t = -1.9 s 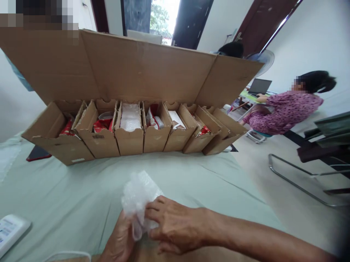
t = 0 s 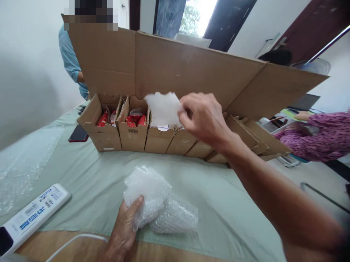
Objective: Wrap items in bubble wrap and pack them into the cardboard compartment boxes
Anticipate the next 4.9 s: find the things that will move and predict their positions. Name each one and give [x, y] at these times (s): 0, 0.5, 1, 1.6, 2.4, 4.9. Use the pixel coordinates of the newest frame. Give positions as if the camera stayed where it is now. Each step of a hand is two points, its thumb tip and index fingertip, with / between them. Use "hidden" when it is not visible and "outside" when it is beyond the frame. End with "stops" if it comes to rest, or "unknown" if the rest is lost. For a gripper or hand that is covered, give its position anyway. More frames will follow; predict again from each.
bunch of bubble wrap pieces: [149, 196] [147, 202] [154, 202] [135, 193] [145, 199] [65, 152]
left hand: [141, 194]/[139, 187] [133, 195]/[134, 189] [135, 195]/[136, 190] [113, 198]/[125, 188] [122, 195]/[127, 188] [49, 149]/[11, 147]
right hand: [178, 115]/[175, 116] [140, 128]/[139, 134] [132, 108]/[133, 108] [132, 221]/[135, 221] [107, 127]/[108, 130] [73, 158]/[74, 143]

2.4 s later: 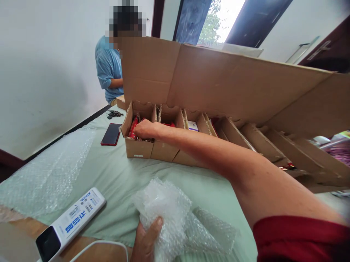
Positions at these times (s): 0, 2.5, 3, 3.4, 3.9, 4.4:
bunch of bubble wrap pieces: [167, 215] [87, 158] [84, 156] [98, 158] stops
cardboard box holding a Super Meal carton: [320, 166] [320, 166] [320, 166] [320, 166] [320, 166] [334, 182]
left hand: [159, 215]/[157, 204] [86, 154]/[57, 150] [90, 162]/[64, 148] [99, 161]/[80, 148] [177, 228]/[181, 205] [182, 246]/[199, 235]
right hand: [140, 136]/[140, 139] [105, 164]/[106, 149] [107, 171]/[106, 153] [119, 184]/[115, 168] [257, 219]/[246, 210] [328, 183]/[325, 188]

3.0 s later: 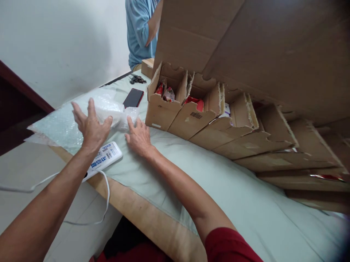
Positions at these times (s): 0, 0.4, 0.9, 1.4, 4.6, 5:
cardboard box holding a Super Meal carton: [323, 191] [323, 191] [323, 191] outside [293, 218] [282, 187]
left hand: [114, 119]/[93, 100] [121, 120]/[106, 104] [185, 193]/[198, 176] [184, 207]/[205, 204] [228, 211]/[229, 194] [218, 185]/[217, 170]
right hand: [127, 133]/[128, 116] [137, 146]/[135, 131] [272, 211]/[262, 201] outside unknown

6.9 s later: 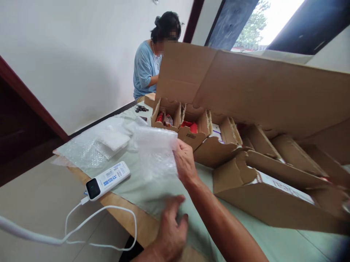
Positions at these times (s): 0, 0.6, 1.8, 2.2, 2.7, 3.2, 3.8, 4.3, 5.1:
cardboard box holding a Super Meal carton: [279, 193] [279, 193] [279, 193] [279, 193] [260, 189] [242, 181] [254, 187] stops
clear bubble wrap sheet: [156, 151] [220, 239] [214, 237] [219, 247] [219, 247] [219, 247] [222, 254] [214, 248] [218, 252]
left hand: [184, 218]/[185, 200] [194, 213]/[184, 201] [191, 219]/[187, 195] [217, 229]/[209, 200] [239, 209]/[227, 178] unknown
right hand: [169, 137]/[170, 151] [244, 236]/[237, 240] [251, 245]/[244, 231] [302, 251]/[296, 236] [273, 215]/[268, 208] [264, 217]/[261, 204] outside outside/[235, 252] outside

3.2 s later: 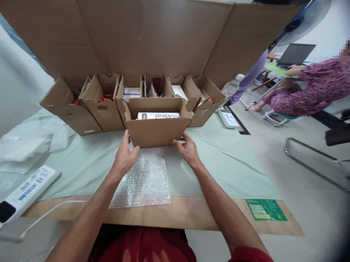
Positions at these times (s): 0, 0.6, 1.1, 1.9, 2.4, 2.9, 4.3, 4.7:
clear bubble wrap sheet: [142, 178] [145, 181] [144, 181] [141, 181] [145, 177] [147, 180] [142, 189] [139, 186]
right hand: [175, 142]/[177, 135] [163, 184]/[163, 177] [164, 187]/[160, 174] [167, 194]/[164, 182] [168, 178]/[169, 166] [164, 173]/[167, 174] [157, 210]/[151, 210] [152, 198]/[151, 193]

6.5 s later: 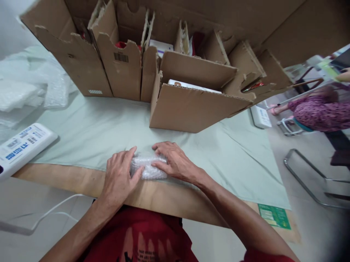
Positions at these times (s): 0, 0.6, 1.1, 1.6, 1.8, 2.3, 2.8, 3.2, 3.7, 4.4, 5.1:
clear bubble wrap sheet: [149, 166] [165, 176] [190, 170] [259, 34] [198, 47] [174, 74] [167, 71] [175, 67] [171, 72] [167, 78] [165, 75]
left hand: [139, 164]/[135, 147] [152, 174]/[152, 164] [183, 160]/[178, 154] [179, 108]/[183, 84] [172, 101]/[181, 81] [173, 99]/[180, 83] [172, 103]/[180, 83] [171, 104]/[180, 83] [170, 103]/[178, 83] [167, 99]/[180, 80] [166, 100]/[180, 81]
right hand: [151, 164]/[155, 158] [182, 190]/[176, 159] [208, 174]/[202, 165] [295, 34]/[284, 25] [214, 46]/[214, 46] [179, 57]/[177, 56] [168, 73]/[169, 73] [168, 59]/[171, 68] unknown

